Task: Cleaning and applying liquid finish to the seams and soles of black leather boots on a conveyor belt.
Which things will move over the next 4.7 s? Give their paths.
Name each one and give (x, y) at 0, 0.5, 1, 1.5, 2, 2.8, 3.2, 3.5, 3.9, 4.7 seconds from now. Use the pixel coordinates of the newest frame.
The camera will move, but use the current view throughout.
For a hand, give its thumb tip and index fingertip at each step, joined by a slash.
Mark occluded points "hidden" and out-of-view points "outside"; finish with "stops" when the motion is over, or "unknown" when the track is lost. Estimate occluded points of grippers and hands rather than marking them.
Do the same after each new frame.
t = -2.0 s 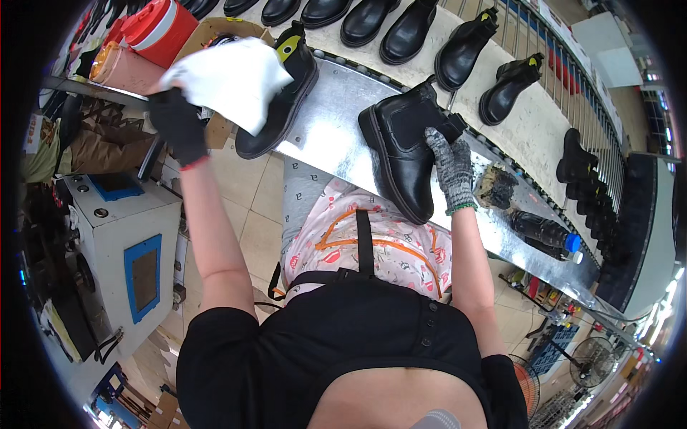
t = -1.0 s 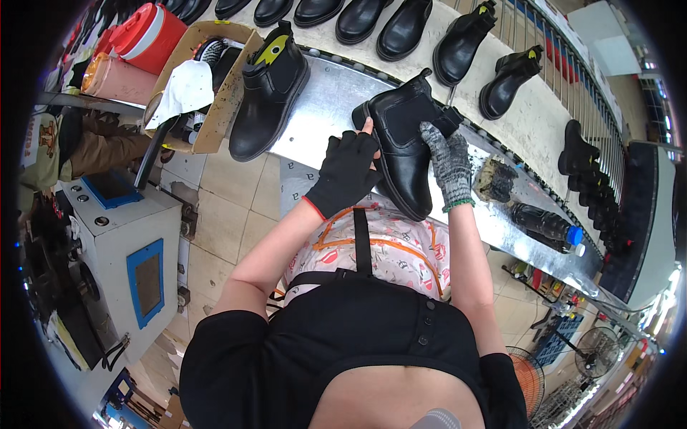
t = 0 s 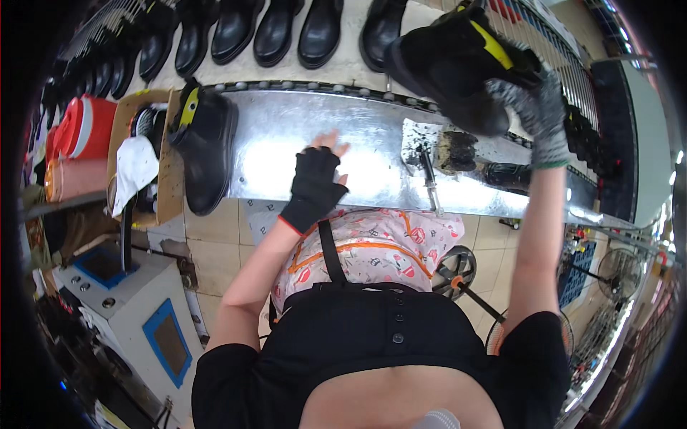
black leather ankle boot: (456, 70) (493, 84) (504, 89) stops
black leather ankle boot: (382, 32) (382, 32) (382, 32) (425, 74) (419, 65) (309, 132) (306, 131) (305, 132) (308, 132) (324, 133)
syringe applicator with black liquid: (428, 175) (428, 175) (428, 175) (411, 193) (427, 199) (432, 195) (433, 193) (434, 191) (444, 185) (470, 198)
left hand: (341, 177)/(346, 146) (383, 191)/(412, 162) (401, 109)/(409, 80) (464, 35)/(446, 23) (427, 17)/(431, 23) (298, 71)/(302, 59) (300, 29)/(325, 67) (293, 31)/(318, 70) (258, 38)/(304, 83) (223, 91)/(300, 116)
right hand: (484, 86)/(494, 51) (517, 81)/(507, 62) (464, 198)/(467, 176) (419, 211)/(427, 197) (426, 217)/(441, 201) (424, 207)/(428, 200) (426, 205)/(429, 197) (427, 204)/(431, 196) (436, 196)/(449, 183) (459, 203)/(463, 191)

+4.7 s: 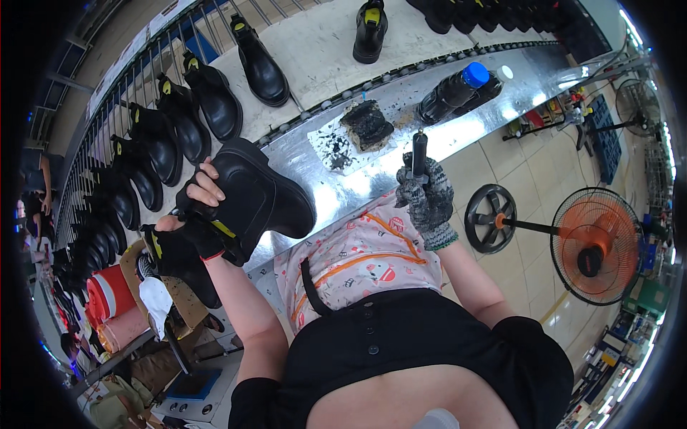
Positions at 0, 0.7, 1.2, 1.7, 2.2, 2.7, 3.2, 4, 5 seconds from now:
black leather ankle boot: (252, 198) (241, 205) (248, 206) (252, 208) (246, 208) (235, 203) (230, 201) (239, 196) (255, 181)
syringe applicator with black liquid: (419, 161) (409, 163) (365, 164) (345, 166) (321, 168) (298, 182) (305, 190) (327, 202) (353, 195)
left hand: (155, 228)/(211, 208) (157, 230)/(219, 212) (172, 222)/(250, 207) (178, 225)/(257, 209) (175, 222)/(250, 205) (154, 211)/(209, 200) (152, 214)/(196, 199) (154, 211)/(189, 189) (185, 168)/(192, 159)
right hand: (405, 176)/(406, 160) (407, 174)/(410, 159) (393, 201)/(364, 154) (391, 185)/(333, 171) (351, 219)/(321, 173) (323, 202)/(302, 182) (331, 205)/(306, 192) (337, 212)/(326, 205) (388, 153)/(351, 181)

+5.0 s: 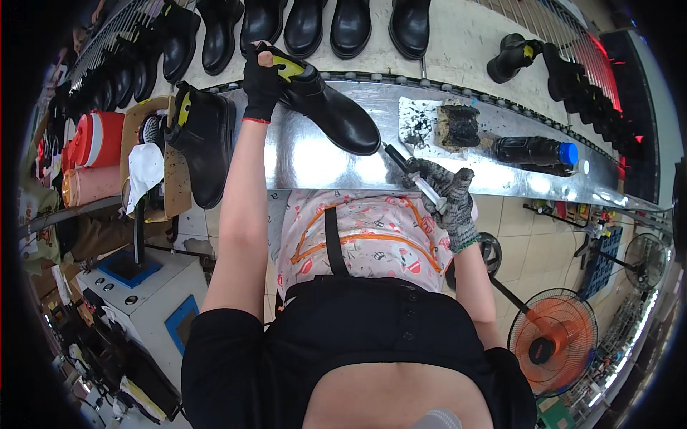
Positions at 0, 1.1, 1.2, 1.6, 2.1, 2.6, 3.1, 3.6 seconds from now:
black leather ankle boot: (325, 107) (357, 138) (358, 139) (359, 143) (364, 149) (368, 146) (372, 137) (449, 69)
syringe applicator with black liquid: (413, 177) (429, 165) (426, 166) (412, 179) (424, 193) (436, 214) (446, 226) (455, 185)
left hand: (264, 52)/(271, 49) (340, 155)/(296, 131) (340, 162)/(300, 139) (338, 184)/(307, 155) (343, 199)/(331, 165) (361, 194)/(353, 160) (354, 165)/(359, 153) (415, 95)/(414, 69)
right hand: (468, 163)/(417, 163) (445, 172)/(427, 154) (435, 174)/(426, 154) (416, 196)/(410, 169) (450, 183)/(422, 178) (456, 239)/(434, 216) (464, 263)/(443, 228) (446, 191)/(463, 174)

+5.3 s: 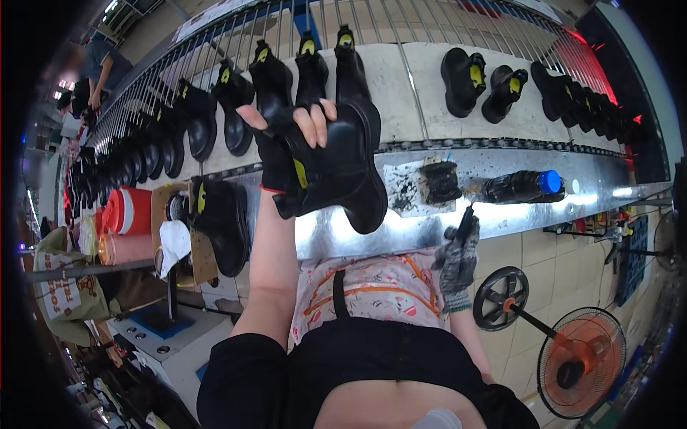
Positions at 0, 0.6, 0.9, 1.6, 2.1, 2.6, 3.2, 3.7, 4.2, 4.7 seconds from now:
black leather ankle boot: (338, 161) (327, 212) (327, 212) (331, 211) (326, 208) (311, 194) (300, 190) (306, 183) (332, 172) (333, 175)
syringe applicator with black liquid: (464, 227) (446, 213) (422, 215) (412, 214) (407, 213) (371, 213) (367, 223) (391, 236) (409, 230) (421, 224)
left hand: (240, 108)/(304, 144) (263, 168)/(329, 207) (268, 165)/(332, 207) (270, 164)/(333, 207) (261, 160)/(325, 201) (227, 158)/(282, 184) (219, 163)/(261, 179) (222, 151)/(269, 153) (278, 123)/(293, 125) (283, 136)/(270, 131)
right hand: (452, 241)/(470, 219) (465, 244)/(464, 205) (443, 252)/(421, 217) (422, 256)/(418, 219) (422, 262)/(412, 218) (380, 248)/(370, 219) (380, 236)/(364, 221) (410, 231)/(392, 234) (460, 208)/(411, 217) (472, 209)/(427, 213)

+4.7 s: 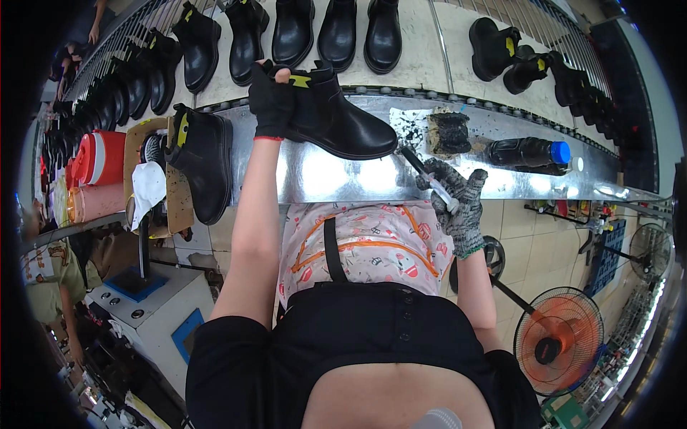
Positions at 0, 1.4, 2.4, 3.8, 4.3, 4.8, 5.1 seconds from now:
black leather ankle boot: (335, 116) (369, 158) (377, 135) (465, 36) stops
black leather ankle boot: (383, 35) (383, 35) (383, 35) (391, 33) (404, 21) (353, 107) (354, 144)
syringe applicator with black liquid: (427, 178) (427, 206) (435, 221) (435, 200) (441, 189) (450, 178) (462, 182)
left hand: (287, 66)/(269, 62) (353, 194)/(356, 172) (346, 150)/(361, 150) outside outside (248, 98)/(325, 107) (272, 173)/(341, 154)
right hand: (483, 169)/(433, 166) (434, 222)/(426, 196) (449, 250)/(432, 229) (438, 199)/(435, 182) (439, 193)/(440, 178) (445, 196)/(454, 184) (464, 198)/(468, 183)

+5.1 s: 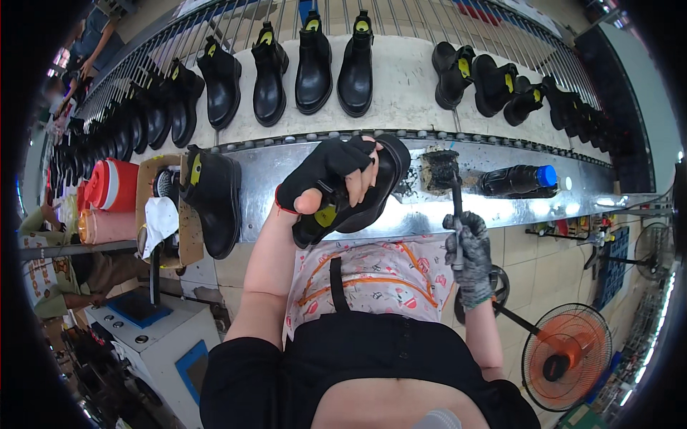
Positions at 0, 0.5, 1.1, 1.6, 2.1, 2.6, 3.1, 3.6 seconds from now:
black leather ankle boot: (354, 191) (348, 205) (346, 198) (308, 160) (302, 152) (313, 155) (323, 153) (339, 176)
syringe applicator with black liquid: (457, 214) (444, 218) (441, 211) (386, 193) (383, 204) (390, 211) (411, 211) (412, 195)
left hand: (285, 213)/(344, 196) (296, 220)/(352, 203) (286, 210)/(347, 200) (220, 150)/(291, 156) (214, 118)/(267, 126) (231, 97)/(274, 109) (280, 114)/(267, 103) (321, 174)/(281, 162)
right hand: (461, 230)/(463, 214) (460, 260)/(441, 218) (459, 246)/(441, 217) (402, 212)/(386, 196) (396, 205)/(380, 202) (414, 199)/(388, 203) (460, 193)/(414, 198) (446, 185)/(415, 186)

